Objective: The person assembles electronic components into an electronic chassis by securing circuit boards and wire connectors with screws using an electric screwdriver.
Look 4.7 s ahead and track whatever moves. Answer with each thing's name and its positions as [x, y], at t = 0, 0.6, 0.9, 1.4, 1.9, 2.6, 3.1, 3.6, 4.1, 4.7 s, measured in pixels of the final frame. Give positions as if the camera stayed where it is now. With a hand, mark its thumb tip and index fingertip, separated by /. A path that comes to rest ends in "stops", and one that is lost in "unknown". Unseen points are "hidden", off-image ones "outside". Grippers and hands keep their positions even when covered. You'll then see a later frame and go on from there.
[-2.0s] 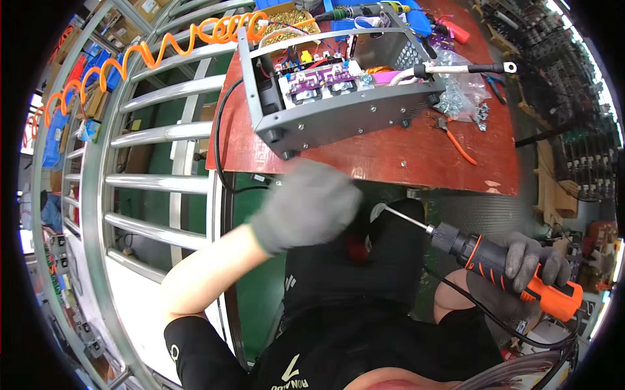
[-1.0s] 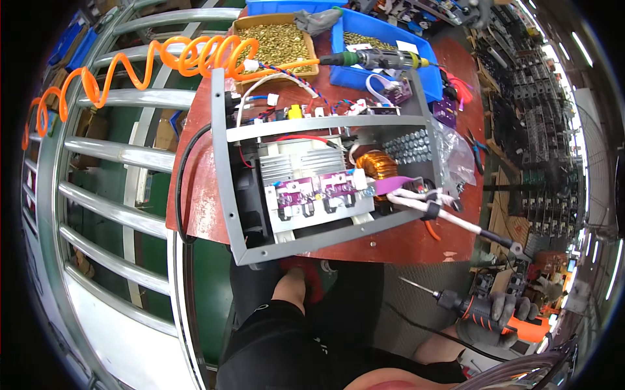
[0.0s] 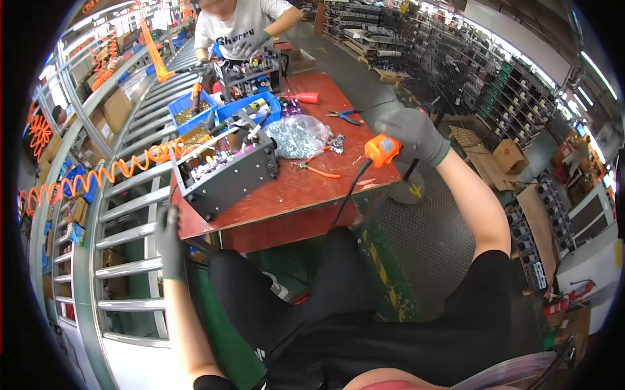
gray metal electronic chassis: [225, 168] [228, 174] [226, 163] [231, 167] [225, 168] [232, 170] [238, 170] [230, 170] stops
orange and black electric screwdriver: [389, 144] [368, 181] [358, 167] [363, 168] [353, 161] stops
left hand: [172, 210]/[177, 209] [192, 175]/[195, 172] [184, 176]/[188, 176] [191, 169]/[197, 168] [186, 174]/[190, 175] [203, 198]/[177, 179] [211, 205]/[178, 182] [210, 222]/[184, 205] [157, 228]/[161, 216] [167, 200]/[170, 193]
right hand: [391, 148]/[380, 131] [369, 191]/[357, 178] [365, 177]/[351, 172] [367, 177]/[354, 168] [267, 144]/[264, 145] [298, 178]/[297, 159] [296, 187]/[300, 169] [305, 181]/[305, 170] [236, 183]/[240, 180] [230, 178]/[238, 178]

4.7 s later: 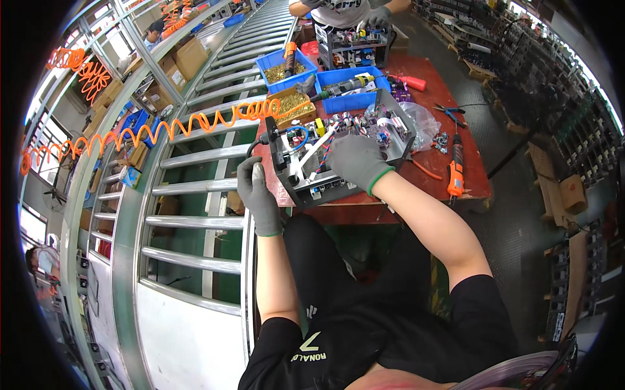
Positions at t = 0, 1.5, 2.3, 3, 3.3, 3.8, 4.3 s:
gray metal electronic chassis: [337, 148] [333, 151] [321, 162] [339, 177] [342, 179] [322, 145] [320, 152]
left hand: [255, 166]/[259, 158] [293, 179]/[268, 158] [283, 186]/[257, 172] [293, 244]/[267, 229] [293, 244]/[275, 226] [268, 162]/[270, 153] [268, 178]/[271, 166]
right hand: [333, 154]/[340, 154] [391, 134]/[393, 113] [382, 161]/[393, 136] [402, 209]/[403, 185] [410, 209]/[409, 187] [392, 133]/[385, 122] [390, 153]/[387, 129]

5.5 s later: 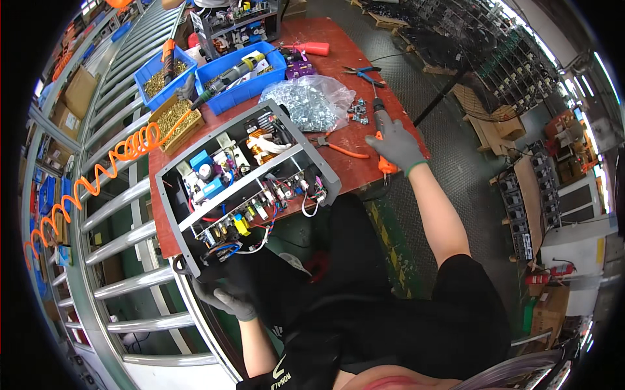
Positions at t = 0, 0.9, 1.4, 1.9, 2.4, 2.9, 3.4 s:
orange and black electric screwdriver: [385, 138] [452, 267] [391, 240] [304, 113] [403, 144] [383, 140] [393, 140]
pneumatic screwdriver with orange coiled hose: [229, 77] [229, 77] [229, 77] [229, 77] [229, 77] [240, 70] [175, 21]
left hand: [214, 293]/[195, 277] [392, 245]/[407, 224] [339, 234]/[310, 187] [151, 252]/[143, 241] [184, 111]/[178, 97] [210, 100]/[205, 94] [134, 44]/[126, 46]
right hand: [373, 138]/[384, 111] [500, 253]/[427, 221] [392, 251]/[421, 113] [419, 113]/outside [401, 155]/[386, 148] [385, 141]/[365, 137] [349, 97]/[337, 63]

